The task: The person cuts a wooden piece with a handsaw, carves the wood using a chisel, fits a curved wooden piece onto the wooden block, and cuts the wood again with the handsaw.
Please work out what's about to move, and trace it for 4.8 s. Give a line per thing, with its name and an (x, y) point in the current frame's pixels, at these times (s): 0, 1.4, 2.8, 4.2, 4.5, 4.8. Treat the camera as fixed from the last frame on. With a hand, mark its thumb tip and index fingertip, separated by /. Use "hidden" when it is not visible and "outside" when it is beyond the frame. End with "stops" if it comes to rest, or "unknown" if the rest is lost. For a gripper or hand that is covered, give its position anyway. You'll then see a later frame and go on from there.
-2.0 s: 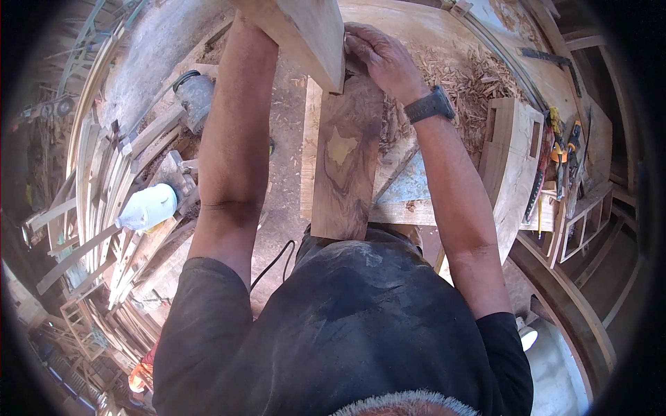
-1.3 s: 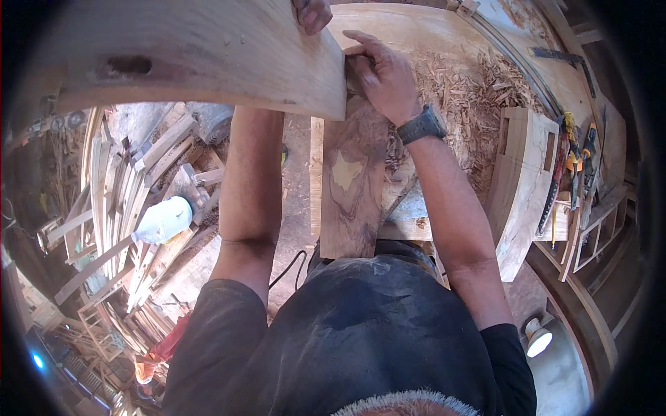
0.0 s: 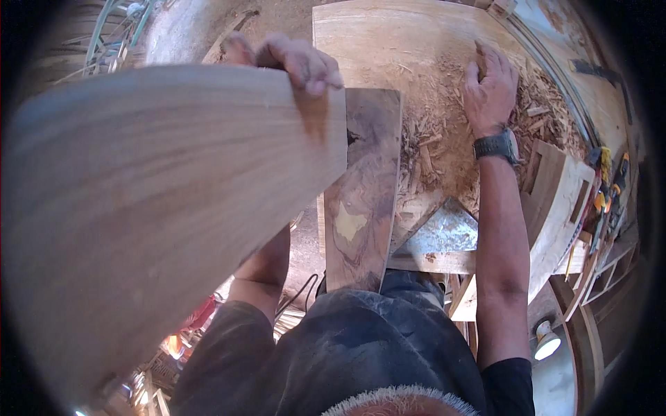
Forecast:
curved light wooden plank with tenon: (166, 187) (269, 187) (202, 135) (161, 109) (152, 107) (153, 109)
left hand: (244, 88)/(317, 57) (326, 132)/(347, 91) (216, 166)/(248, 79) (152, 154)/(187, 70) (142, 177)/(168, 90) (136, 190)/(157, 103)
right hand: (477, 58)/(480, 38) (482, 65)/(489, 45) (364, 84)/(348, 62) (348, 58)/(348, 64) (345, 47)/(347, 65) (353, 52)/(342, 67)

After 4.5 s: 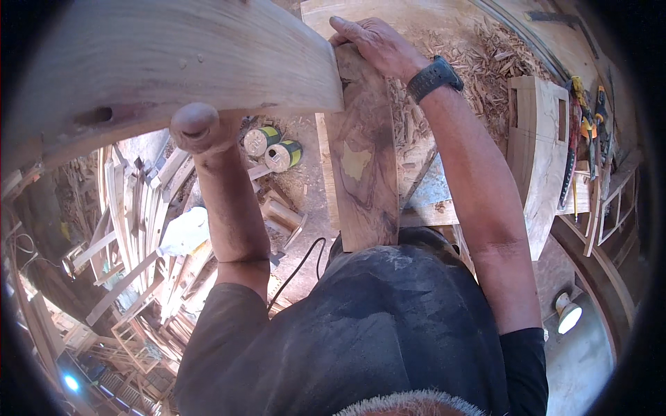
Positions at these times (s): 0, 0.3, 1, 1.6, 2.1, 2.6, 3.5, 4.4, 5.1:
curved light wooden plank with tenon: (177, 64) (177, 68) (170, 75) (169, 74) (213, 65) (243, 81) (300, 86) (332, 57) (334, 52)
left hand: (162, 121)/(189, 57) (154, 136)/(178, 68) (97, 177)/(98, 78) (57, 211)/(46, 105) (84, 126)/(110, 42) (129, 91)/(160, 65) (183, 90)/(224, 72) (313, 63)/(311, 47) (401, 60)/(371, 12)
right hand: (332, 21)/(335, 42) (339, 20)/(331, 40) (343, 20)/(332, 38) (343, 25)/(330, 33) (388, 88)/(373, 69) (375, 113)/(373, 81) (410, 105)/(412, 71) (460, 56)/(449, 39) (458, 44)/(445, 32)

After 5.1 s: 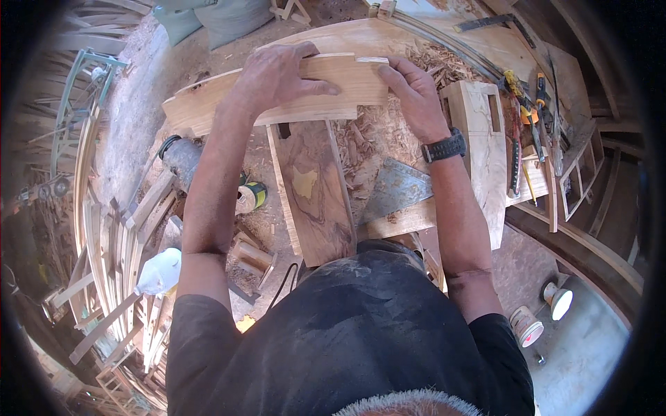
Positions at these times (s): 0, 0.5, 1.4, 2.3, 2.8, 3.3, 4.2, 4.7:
curved light wooden plank with tenon: (281, 92) (277, 91) (270, 88) (281, 84) (228, 85) (246, 81) (269, 109) (259, 116)
handsaw with wooden handle: (556, 104) (556, 104) hidden hidden hidden hidden (562, 134) (566, 102)
left hand: (336, 91)/(311, 53) (336, 83)/(310, 48) (331, 66)/(303, 45) (333, 73)/(308, 50) (248, 16)/(226, 14) (257, 47)/(243, 27) (312, 92)/(289, 60) (327, 93)/(296, 66)
right hand: (383, 68)/(373, 60) (382, 71)/(377, 54) (384, 50)/(382, 32) (392, 65)/(393, 45) (403, 98)/(413, 82) (404, 99)/(411, 85) (549, 165)/(556, 163) (565, 129)/(572, 128)

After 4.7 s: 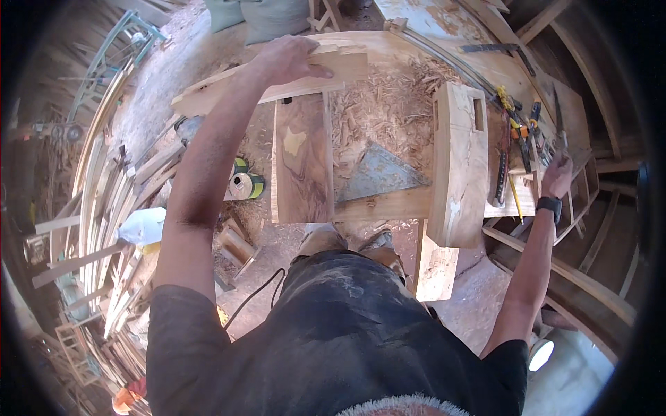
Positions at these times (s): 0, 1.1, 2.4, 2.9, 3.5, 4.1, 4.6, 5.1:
curved light wooden plank with tenon: (271, 83) (275, 85) (284, 86) stops
handsaw with wooden handle: (559, 123) (366, 119) (364, 90) (364, 95) (362, 68) (349, 58) (347, 51) (347, 47)
right hand: (557, 149)/(566, 150) (387, 199)/(394, 171) (379, 155)/(384, 130) (381, 152)/(384, 127) (382, 133)/(383, 113) (366, 121)/(368, 103) (361, 107)/(366, 86) (357, 93)/(363, 76)

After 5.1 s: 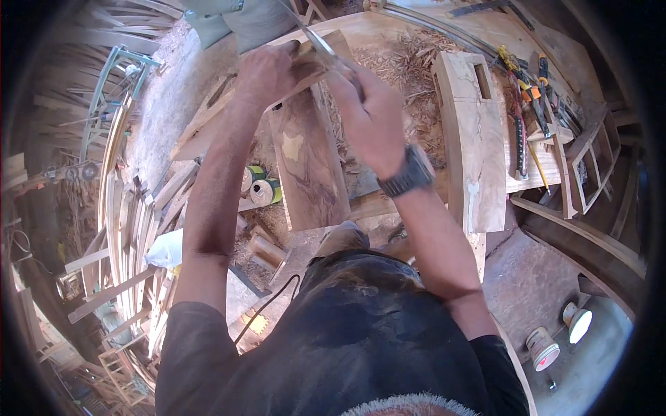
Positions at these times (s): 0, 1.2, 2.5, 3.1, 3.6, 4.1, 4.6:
curved light wooden plank with tenon: (262, 92) (274, 102) (359, 71) (372, 76) stops
handsaw with wooden handle: (315, 40) (543, 96) (542, 104) (534, 93) (561, 109) (559, 103) (563, 103)
chisel with yellow and black handle: (507, 58) (507, 58) (507, 58) (507, 58) (517, 83) (497, 46) hidden
left hand: (311, 63)/(290, 52) (334, 92)/(327, 73) (376, 110)/(384, 88) (460, 64)/(443, 53) (513, 80)/(523, 63) (490, 45)/(491, 25) (381, 31)/(378, 19)
right hand: (336, 87)/(342, 66) (534, 140)/(547, 127) (553, 137)/(566, 135) (531, 146)/(546, 134) (562, 142)/(572, 130) (559, 140)/(569, 123) (516, 139)/(526, 120)

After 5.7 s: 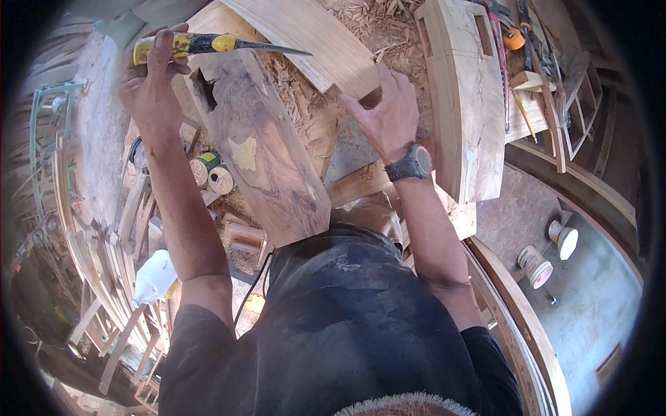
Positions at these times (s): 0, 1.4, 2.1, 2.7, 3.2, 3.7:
curved light wooden plank with tenon: (307, 40) (296, 38) (310, 8) (306, 20) (310, 14) (310, 14)
chisel with yellow and black handle: (213, 44) (248, 28) (223, 37) (209, 39) outside outside
left hand: (164, 30)/(168, 24) outside outside outside unknown
right hand: (346, 96)/(379, 63) (359, 50)/(335, 28) (347, 48)/(362, 9) (333, 79)/(347, 48) (450, 70)/(460, 51) (499, 90)/(506, 77)

